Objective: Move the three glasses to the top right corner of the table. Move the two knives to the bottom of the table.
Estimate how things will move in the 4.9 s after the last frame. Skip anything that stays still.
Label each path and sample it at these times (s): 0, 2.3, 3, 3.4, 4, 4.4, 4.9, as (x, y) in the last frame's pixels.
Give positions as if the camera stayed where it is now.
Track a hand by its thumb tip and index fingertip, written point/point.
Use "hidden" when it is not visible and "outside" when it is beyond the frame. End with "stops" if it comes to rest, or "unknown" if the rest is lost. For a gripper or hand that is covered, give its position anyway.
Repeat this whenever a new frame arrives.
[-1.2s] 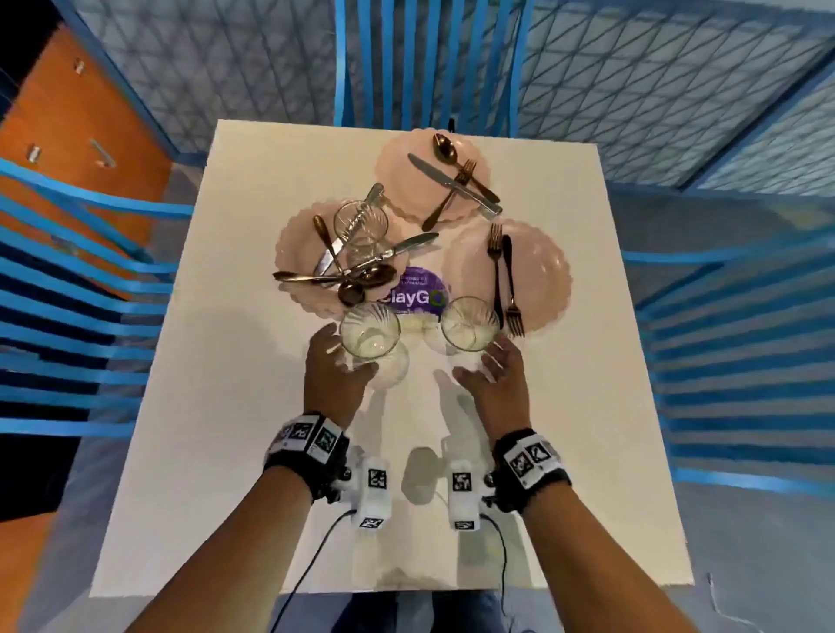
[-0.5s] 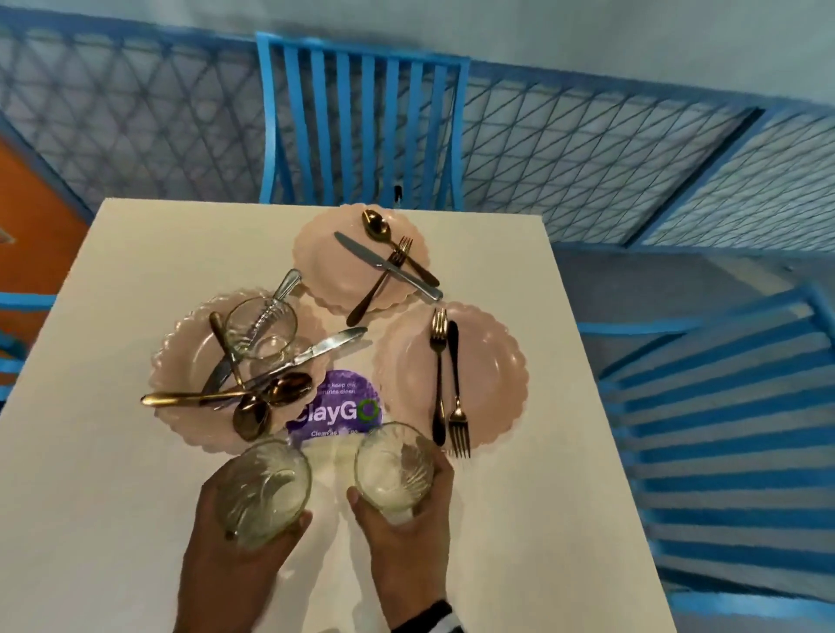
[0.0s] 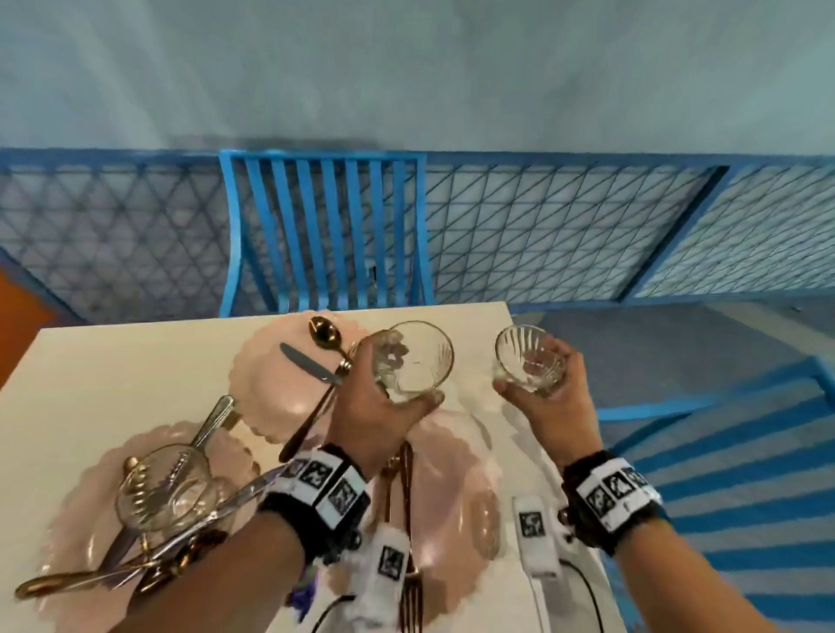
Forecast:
clear ribbed glass: (412, 359) (444, 311) stops
clear ribbed glass: (530, 359) (498, 303) stops
clear ribbed glass: (167, 493) hidden hidden hidden (480, 346) stops
silver table knife: (209, 519) (209, 519) (209, 519) (209, 519) (209, 519) (213, 512) (205, 482)

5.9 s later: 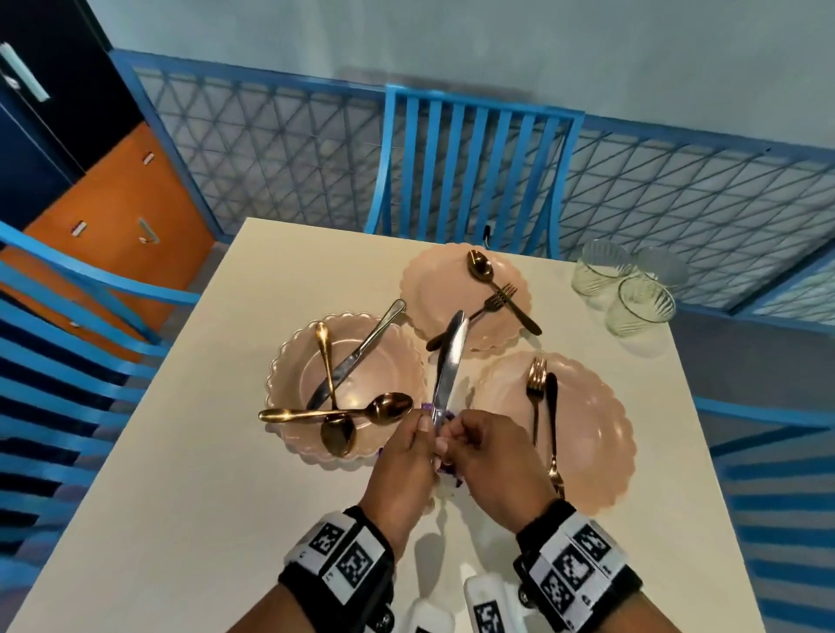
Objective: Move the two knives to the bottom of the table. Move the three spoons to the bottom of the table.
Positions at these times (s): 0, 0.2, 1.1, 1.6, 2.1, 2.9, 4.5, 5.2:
silver table knife: (444, 378) (386, 356) (348, 324) (402, 387) hidden hidden (343, 572) (343, 572)
silver table knife: (449, 376) (380, 356) (316, 318) (368, 398) hidden hidden outside outside
silver table knife: (356, 355) (356, 355) (404, 299) (351, 412) hidden hidden (366, 579) (366, 579)
copper spoon: (339, 412) (339, 412) (339, 412) (339, 412) (339, 412) (339, 412) hidden (342, 354)
left hand: (426, 413)/(454, 421) (376, 389)/(395, 406) (311, 354)/(332, 384) (347, 427)/(386, 447) unknown
right hand: (440, 442)/(440, 451) (425, 369)/(416, 368) (434, 313)/(439, 322) (359, 460)/(378, 456) unknown

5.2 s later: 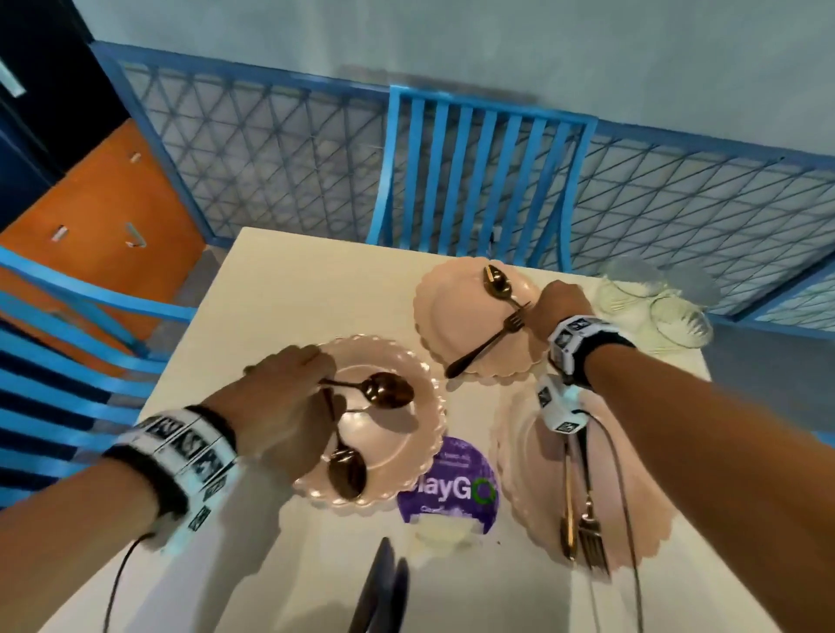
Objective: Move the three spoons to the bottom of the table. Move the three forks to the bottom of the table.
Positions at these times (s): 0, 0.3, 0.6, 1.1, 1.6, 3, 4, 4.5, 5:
copper spoon: (352, 385) (341, 394) (340, 418) (343, 372) (447, 486) hidden hidden (397, 605) (397, 605)
copper spoon: (337, 437) (333, 432) (330, 436) (348, 373) (456, 471) hidden hidden outside outside
copper spoon: (510, 296) (509, 298) (522, 302) (528, 298) (500, 488) hidden hidden outside outside
copper fork: (488, 343) (488, 343) (488, 343) (488, 343) (488, 343) (488, 343) (488, 343) (488, 343) (513, 362)
left hand: (311, 398)/(329, 389) (305, 402)/(330, 388) (329, 421)/(330, 411) (328, 387)/(330, 378) (438, 518)/(483, 517) unknown
right hand: (534, 310)/(545, 315) (516, 318)/(537, 327) (532, 317)/(537, 327) (533, 318)/(535, 318) (494, 556)/(508, 550) unknown

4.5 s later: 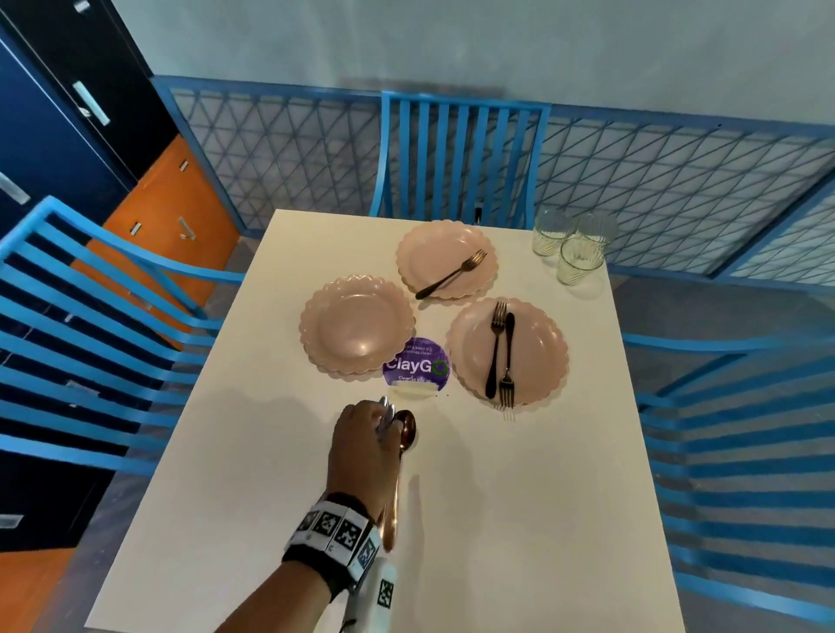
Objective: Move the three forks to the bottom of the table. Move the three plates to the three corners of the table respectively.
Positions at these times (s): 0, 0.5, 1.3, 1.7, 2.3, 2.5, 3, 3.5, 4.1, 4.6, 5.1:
copper fork: (451, 275) (464, 284) (489, 301) (506, 328) (512, 327) (522, 340) (482, 397) hidden hidden hidden (437, 459)
copper fork: (494, 348) (494, 348) (494, 348) (502, 329) (515, 326) (524, 339) (483, 398) hidden hidden hidden (437, 459)
copper fork: (508, 362) (508, 362) (514, 359) (551, 343) (561, 358) (543, 365) (484, 400) hidden hidden hidden (437, 459)

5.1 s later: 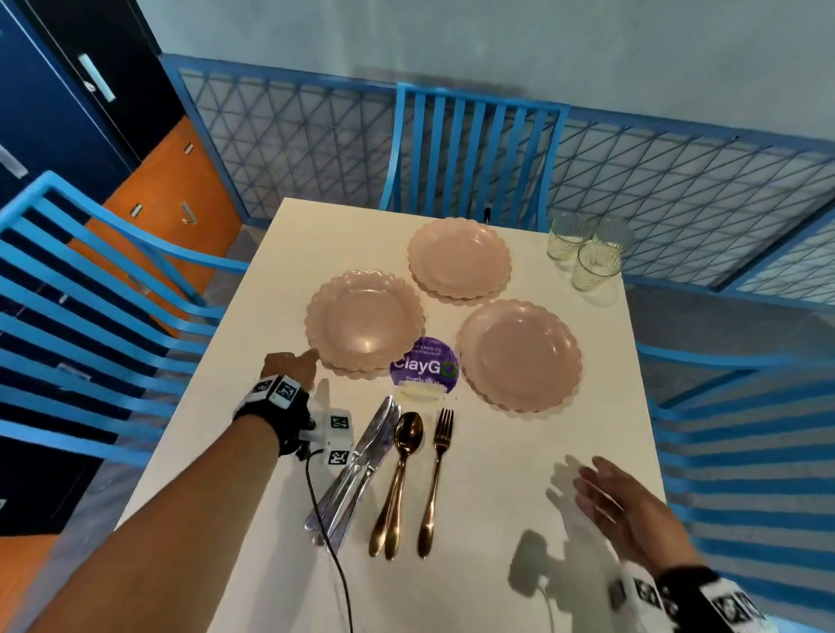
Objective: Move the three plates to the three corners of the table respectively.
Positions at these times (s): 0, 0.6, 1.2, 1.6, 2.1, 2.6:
pink scalloped plate: (365, 321) (371, 316) (392, 313) (376, 310) (393, 322) (492, 388)
pink scalloped plate: (519, 355) (504, 342) (394, 322) (377, 319) (393, 330) (485, 390)
pink scalloped plate: (459, 258) (459, 258) (459, 258) (456, 258) (492, 288) (589, 447)

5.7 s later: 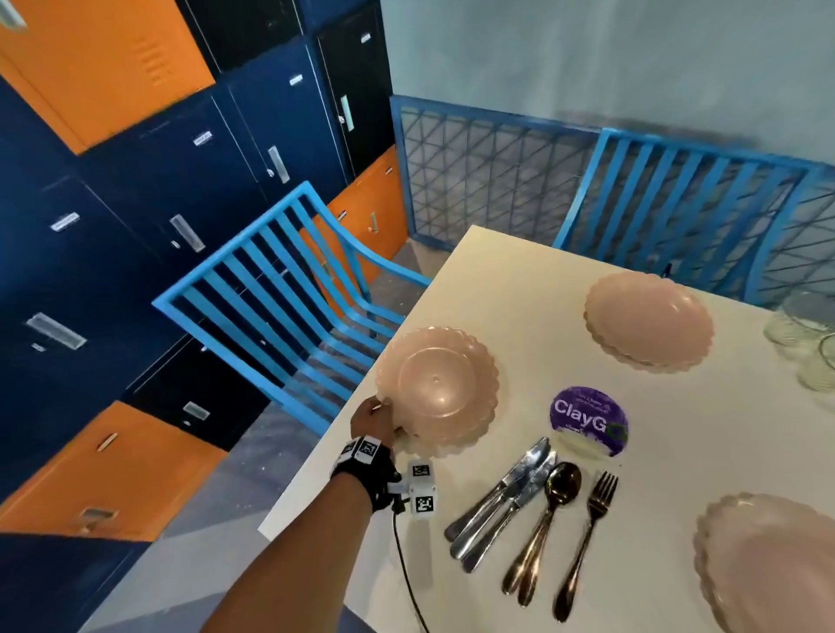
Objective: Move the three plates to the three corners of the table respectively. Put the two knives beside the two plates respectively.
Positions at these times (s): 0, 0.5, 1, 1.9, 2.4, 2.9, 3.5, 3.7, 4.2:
silver table knife: (498, 489) (498, 489) (498, 489) hidden hidden (554, 411) (782, 478) (768, 457) (777, 459)
silver table knife: (505, 504) (505, 504) (505, 504) hidden hidden (558, 414) (784, 479) (771, 458) (780, 460)
silver table knife: (511, 512) (511, 512) (511, 512) hidden hidden (578, 431) outside outside (798, 489)

